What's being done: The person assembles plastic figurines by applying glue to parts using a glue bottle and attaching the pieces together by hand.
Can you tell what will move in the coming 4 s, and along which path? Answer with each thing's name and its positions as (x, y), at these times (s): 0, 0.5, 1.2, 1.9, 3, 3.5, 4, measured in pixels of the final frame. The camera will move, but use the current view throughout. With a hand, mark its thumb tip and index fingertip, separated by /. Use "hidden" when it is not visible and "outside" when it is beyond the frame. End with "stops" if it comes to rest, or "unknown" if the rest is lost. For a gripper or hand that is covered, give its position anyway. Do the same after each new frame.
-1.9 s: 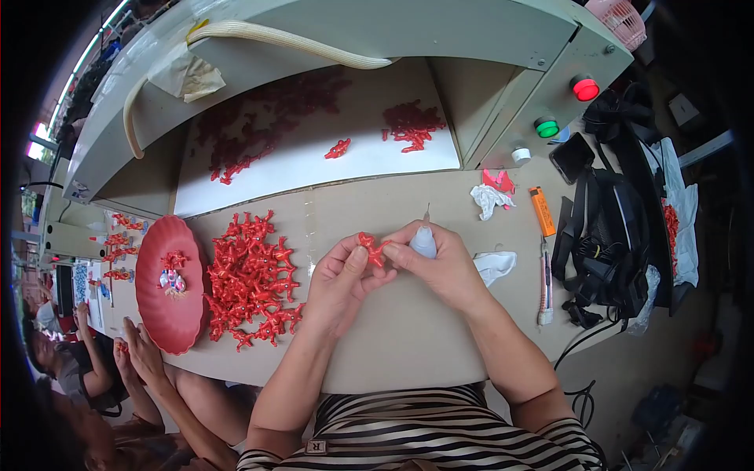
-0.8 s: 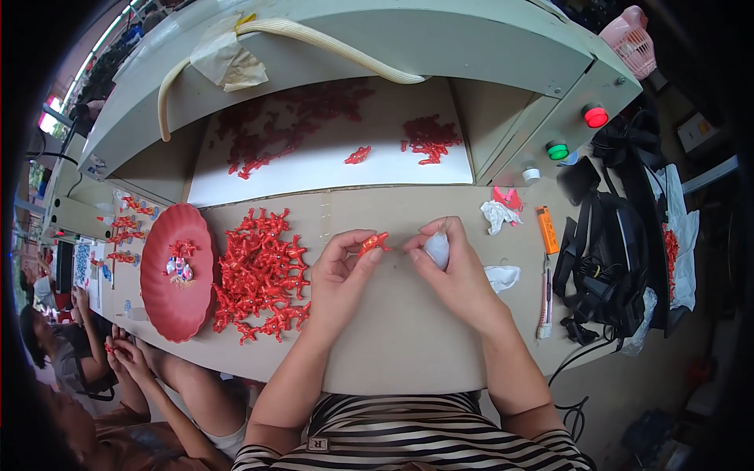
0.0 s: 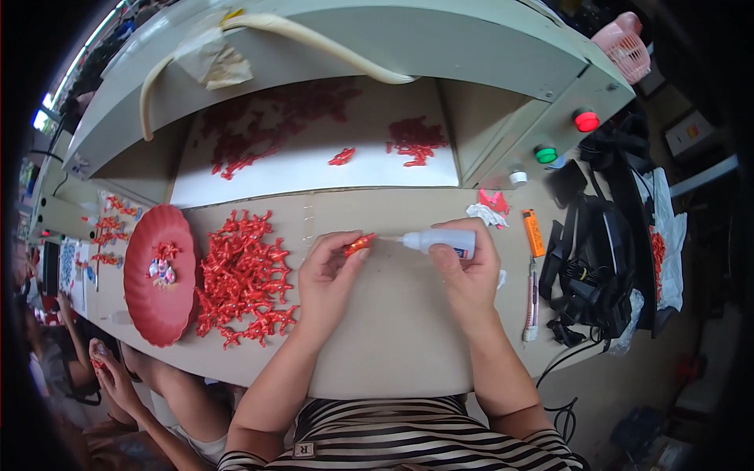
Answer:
white glue bottle with needle tip: (441, 243) (427, 253) hidden hidden (423, 252) stops
right hand: (428, 249)/(441, 236) (409, 261)/(430, 245) unknown

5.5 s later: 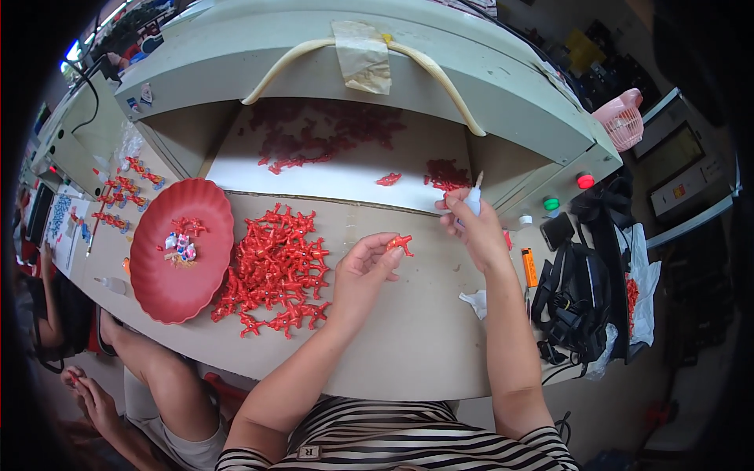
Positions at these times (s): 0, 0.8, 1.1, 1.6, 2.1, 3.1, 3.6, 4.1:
white glue bottle with needle tip: (470, 206) (467, 254) (468, 262) (471, 277) (475, 293) (469, 290) stops
red plastic figurine body: (398, 244) (405, 258) (405, 258) (408, 265) (409, 273) stops
small red figurine limb: hidden (437, 244) (438, 250) (434, 262) (436, 270) (432, 269) stops
left hand: (398, 252)/(397, 239) (406, 267)/(404, 251) (407, 268)/(405, 251) (408, 275)/(407, 257) (407, 284)/(406, 265) (412, 282)/(412, 262) stops
right hand: (453, 202)/(448, 201) (445, 251)/(438, 241) (446, 256)/(442, 245) (442, 270)/(446, 259) (444, 278)/(455, 271) (443, 276)/(449, 265) (442, 276)/(446, 266) (440, 278)/(443, 268)

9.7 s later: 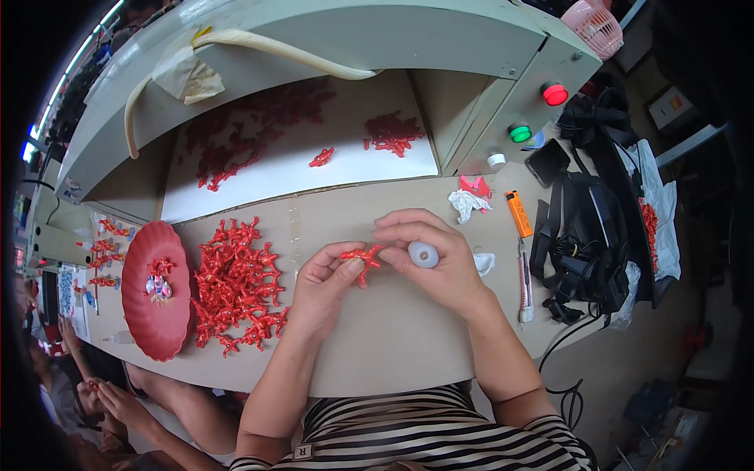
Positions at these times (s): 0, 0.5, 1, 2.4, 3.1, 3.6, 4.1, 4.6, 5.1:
white glue bottle with needle tip: (423, 254) (419, 251) (419, 243) (411, 256) (410, 256) (414, 250) (428, 237) (418, 237) (420, 234)
red plastic figurine body: (362, 256) (350, 260) (359, 249) (358, 248) (357, 248) (358, 247) (341, 238) stops
small red figurine limb: (376, 250) (369, 250) (374, 249) (370, 253) (369, 253) (372, 251) (387, 240) (383, 228) (387, 220)
left hand: (359, 264)/(363, 245) (340, 260)/(359, 252) (345, 250)/(370, 252) (350, 254)/(365, 257) (350, 253)/(364, 257) (348, 249)/(365, 253) (330, 238)/(353, 238) stops
right hand: (392, 259)/(383, 239) (387, 259)/(377, 238) (385, 254)/(381, 246) (382, 261)/(381, 252) (384, 262)/(380, 249) (383, 256)/(382, 248) (398, 244)/(393, 237) (399, 234)/(390, 227) (404, 228)/(391, 221)

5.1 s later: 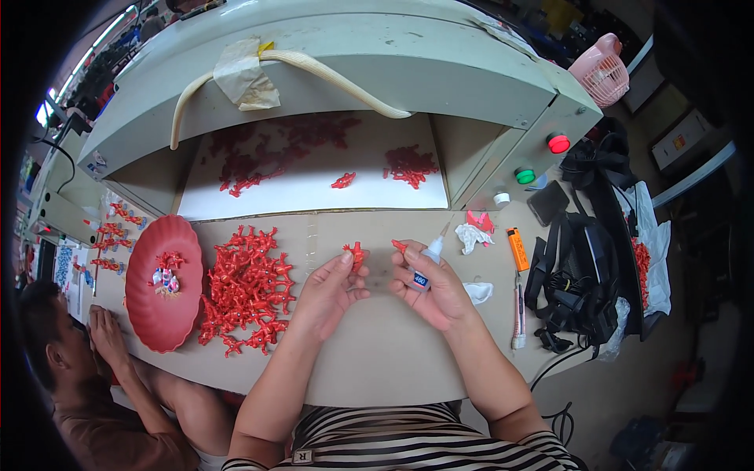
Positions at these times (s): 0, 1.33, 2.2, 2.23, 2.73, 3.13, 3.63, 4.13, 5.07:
white glue bottle with needle tip: (429, 260) (442, 258) (297, 264) (284, 267) (187, 284) (181, 298) (175, 295) (373, 200) (418, 234)
red plastic figurine body: (357, 256) (380, 250) (389, 242) (390, 241) (391, 247) (386, 249) (386, 253) (374, 253) (354, 252)
small red figurine limb: (399, 245) (402, 247) (256, 278) (243, 282) (172, 307) (174, 309) (177, 312) stops
left hand: (347, 256)/(368, 258) (372, 250)/(386, 252) (370, 246)/(381, 246) (371, 248)/(382, 250) (385, 248)/(404, 256) (380, 241)/(400, 256) (383, 247)/(402, 261) (364, 258)/(378, 261) (339, 250)/(365, 251)
right hand: (415, 254)/(403, 247) (415, 253)/(414, 246) (280, 271)/(276, 262) (267, 274)/(263, 265) (184, 301)/(186, 292) (186, 307)/(181, 299) (183, 303)/(174, 297) (351, 213)/(351, 203) (399, 228)/(387, 224)

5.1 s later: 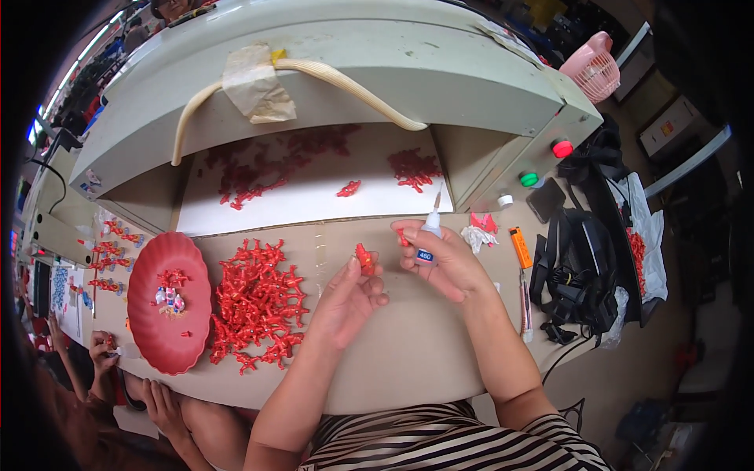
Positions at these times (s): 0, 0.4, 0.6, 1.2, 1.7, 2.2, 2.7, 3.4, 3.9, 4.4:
white glue bottle with needle tip: (429, 239) (441, 265) (441, 264) (433, 275) (437, 274) (433, 283) (433, 281) (436, 276) (441, 270) (433, 271)
red plastic figurine body: (365, 260) (379, 272) (382, 272) (378, 269) (379, 269) (380, 268) (377, 272) (376, 275) (386, 277) (384, 275)
small red figurine limb: (402, 238) (413, 262) (404, 265) (398, 267) (399, 264) (398, 266) (399, 267) (396, 275) stops
left hand: (351, 260)/(376, 258) (368, 276)/(392, 272) (372, 276)/(395, 271) (371, 273)/(390, 271) (372, 275)/(387, 272) (373, 275)/(388, 271) (379, 282)/(381, 267) (374, 284)/(376, 271) (380, 285)/(387, 277) (378, 284)/(387, 280)
right hand: (410, 235)/(397, 230) (423, 260)/(412, 255) (417, 266)/(410, 259) (412, 274)/(407, 264) (411, 273)/(412, 261) (408, 276)/(411, 265) (409, 275)/(414, 263) (409, 282)/(411, 272) (411, 277)/(411, 277) (408, 274)/(406, 276)

